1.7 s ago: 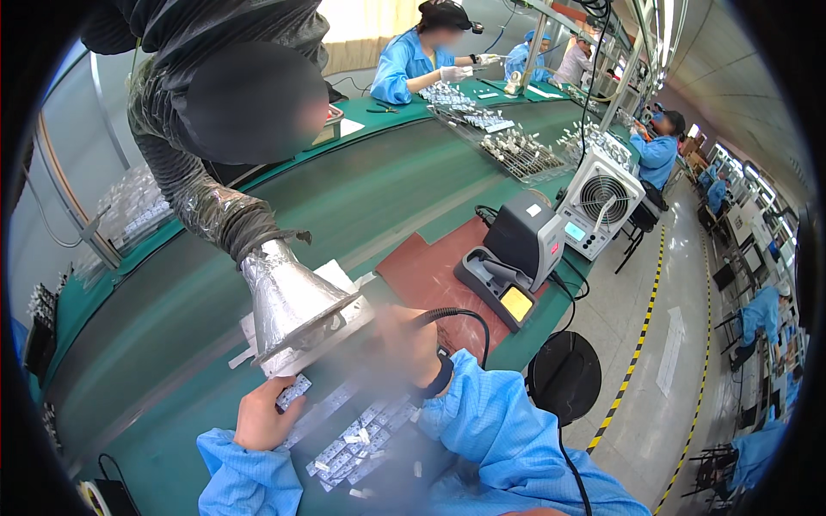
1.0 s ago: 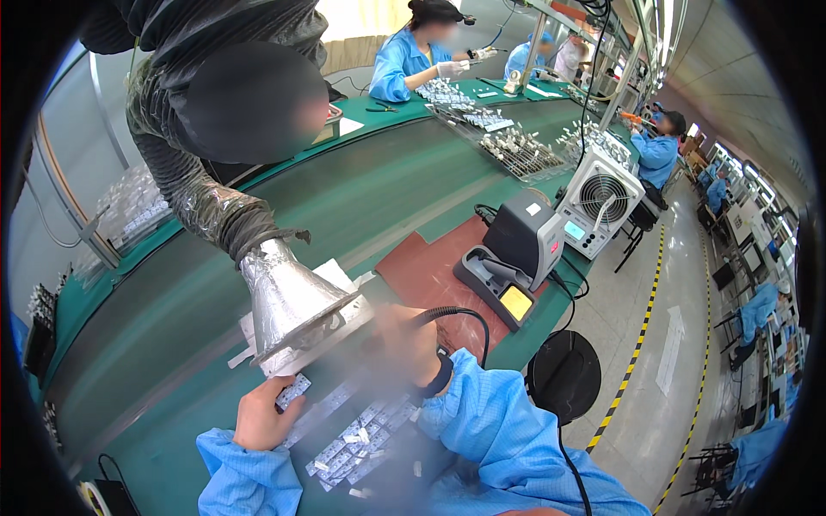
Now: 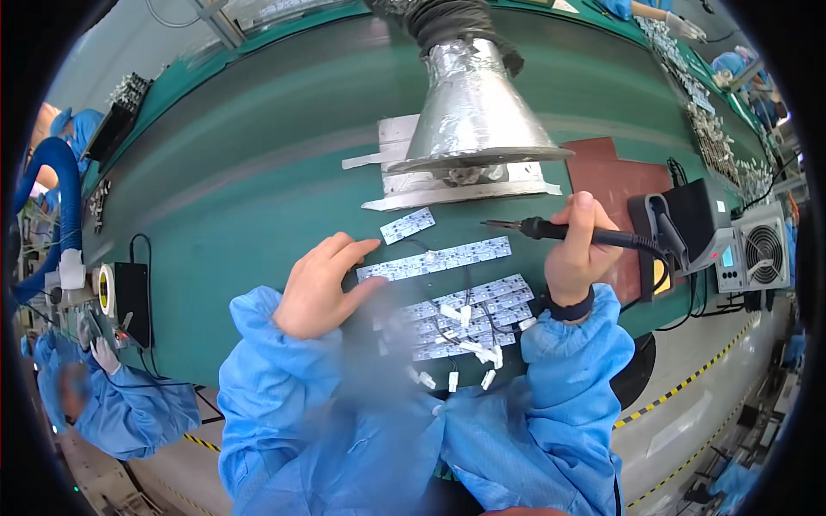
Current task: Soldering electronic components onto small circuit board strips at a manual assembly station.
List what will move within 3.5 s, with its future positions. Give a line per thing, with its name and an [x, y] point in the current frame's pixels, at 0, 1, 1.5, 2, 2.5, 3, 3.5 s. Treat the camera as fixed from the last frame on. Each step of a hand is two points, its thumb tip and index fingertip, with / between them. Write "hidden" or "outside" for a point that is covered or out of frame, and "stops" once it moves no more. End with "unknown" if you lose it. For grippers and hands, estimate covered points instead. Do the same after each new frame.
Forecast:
black soldering iron: [552, 231] [532, 278] [528, 276] [527, 275] [572, 257] stops
left hand: [378, 284]/[376, 246] [390, 294]/[387, 266] [386, 296]/[385, 268] [390, 295]/[388, 265] [385, 296]/[383, 269] stops
right hand: [584, 196]/[558, 220] [563, 252]/[549, 272] [558, 251]/[541, 270] [552, 249]/[540, 270] [605, 220]/[584, 251] [596, 219]/[577, 247] [594, 217]/[575, 243]

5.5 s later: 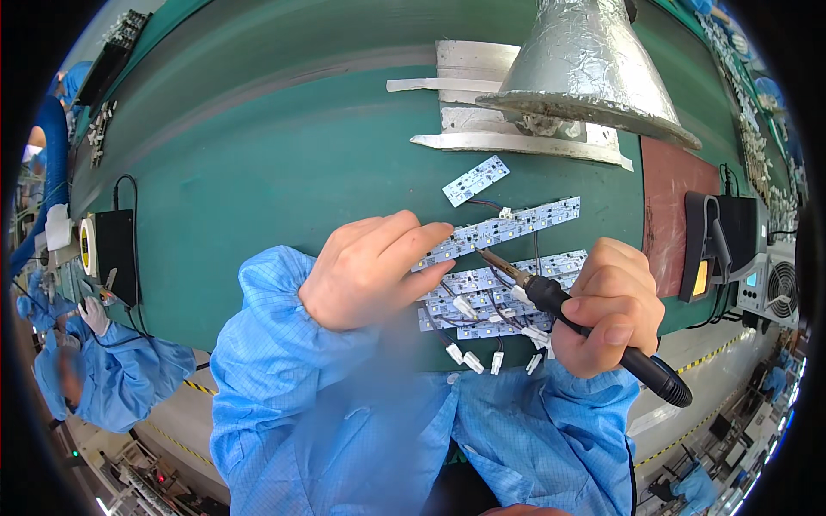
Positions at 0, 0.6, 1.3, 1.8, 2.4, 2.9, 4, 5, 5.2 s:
black soldering iron: [565, 307] [670, 248] [693, 294] [662, 289] [657, 281] [659, 281] hidden [662, 263] [661, 263]
long white circuit strip with wired connectors: [497, 230] [497, 224] [397, 215] [306, 147] [314, 125] [323, 130] [316, 141] stops
left hand: [435, 265]/[445, 232] [437, 263]/[432, 229] [316, 288]/[319, 257] [311, 205]/[293, 177] [318, 175]/[305, 146] [338, 174]/[332, 147] unknown
right hand: [621, 330]/[581, 307] [739, 258]/[702, 262] [726, 321]/[705, 304] [690, 290]/[664, 280] [686, 279]/[659, 273] [692, 278]/[661, 270] [661, 241]/[645, 235] [698, 275]/[677, 265] [698, 273]/[675, 264]

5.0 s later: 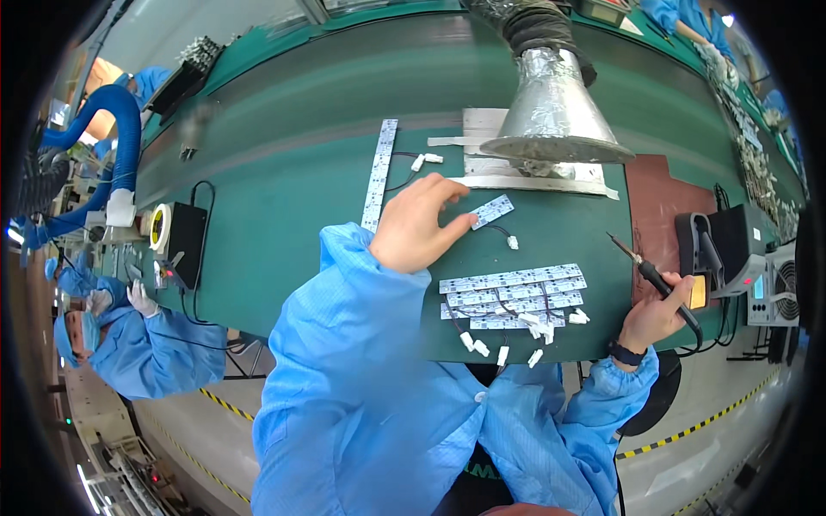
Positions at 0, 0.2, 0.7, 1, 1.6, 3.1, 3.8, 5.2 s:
black soldering iron: [653, 276] [652, 276] [639, 277] [644, 280] [642, 283] [648, 295] [587, 278] [551, 275]
short white circuit board with connector: [490, 212] [487, 211] [471, 210] [345, 215] [299, 251] stops
long white circuit strip with wired connectors: [510, 277] [510, 277] [510, 277] [510, 277] [510, 277] [519, 229] [529, 229] hidden
left hand: [467, 218]/[461, 193] [482, 231]/[474, 207] [459, 229]/[459, 207] [337, 242]/[329, 219] [308, 250]/[295, 236] [481, 250]/[487, 221] [485, 253]/[495, 230] unknown
right hand: [688, 281]/[668, 277] [687, 279]/[665, 275] [674, 276]/[646, 281] [676, 278]/[649, 279] [673, 277]/[647, 278] [682, 308]/[655, 299] [620, 281]/[593, 281] [579, 271]/[568, 281]

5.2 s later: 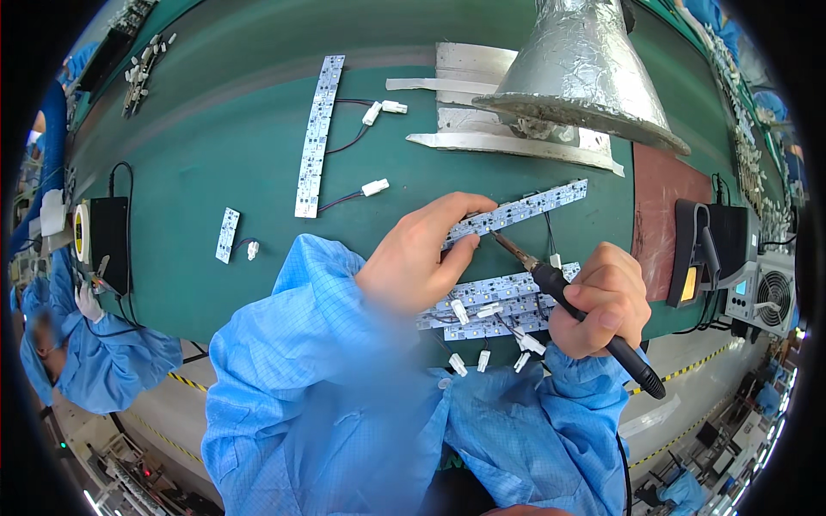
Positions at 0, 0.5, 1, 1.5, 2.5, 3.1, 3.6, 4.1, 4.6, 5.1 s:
black soldering iron: [564, 294] [618, 278] [618, 263] [614, 260] [648, 240] [646, 237] [645, 236] [660, 233] [660, 232] [653, 230]
long white circuit strip with wired connectors: hidden [512, 211] [513, 211] [512, 211] [510, 210] [510, 210] [510, 210] [504, 208] [336, 183] [303, 126]
right hand: [608, 305]/[580, 296] [671, 292]/[633, 284] [667, 261]/[626, 259] [663, 253]/[623, 255] [700, 234]/[662, 242] [694, 224]/[655, 230] [693, 225]/[654, 229] [710, 230]/[676, 235] [704, 223]/[675, 233] [697, 217]/[668, 226]

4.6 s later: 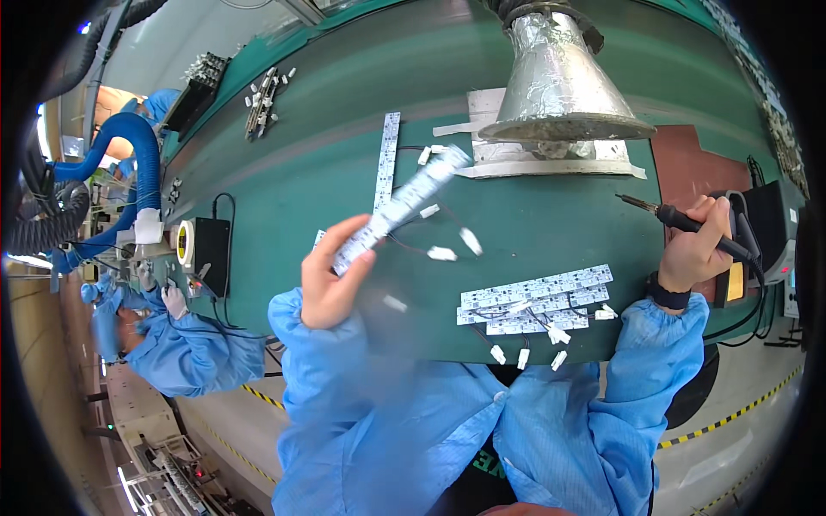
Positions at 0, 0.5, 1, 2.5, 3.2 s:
black soldering iron: [681, 222] [675, 222] [679, 222] [575, 262] [632, 249]
long white circuit strip with wired connectors: [400, 206] [376, 167] stops
long white circuit strip with wired connectors: [537, 288] [537, 288] [532, 282] [542, 215] [542, 215]
left hand: [373, 249]/[367, 215] [375, 211]/[365, 187] [488, 311]/[493, 284] [507, 243]/[518, 211] [506, 243]/[517, 210]
right hand: [722, 201]/[697, 219] [714, 197]/[690, 214] [720, 198]/[693, 216] [592, 251]/[588, 258] [678, 239]/[647, 251]

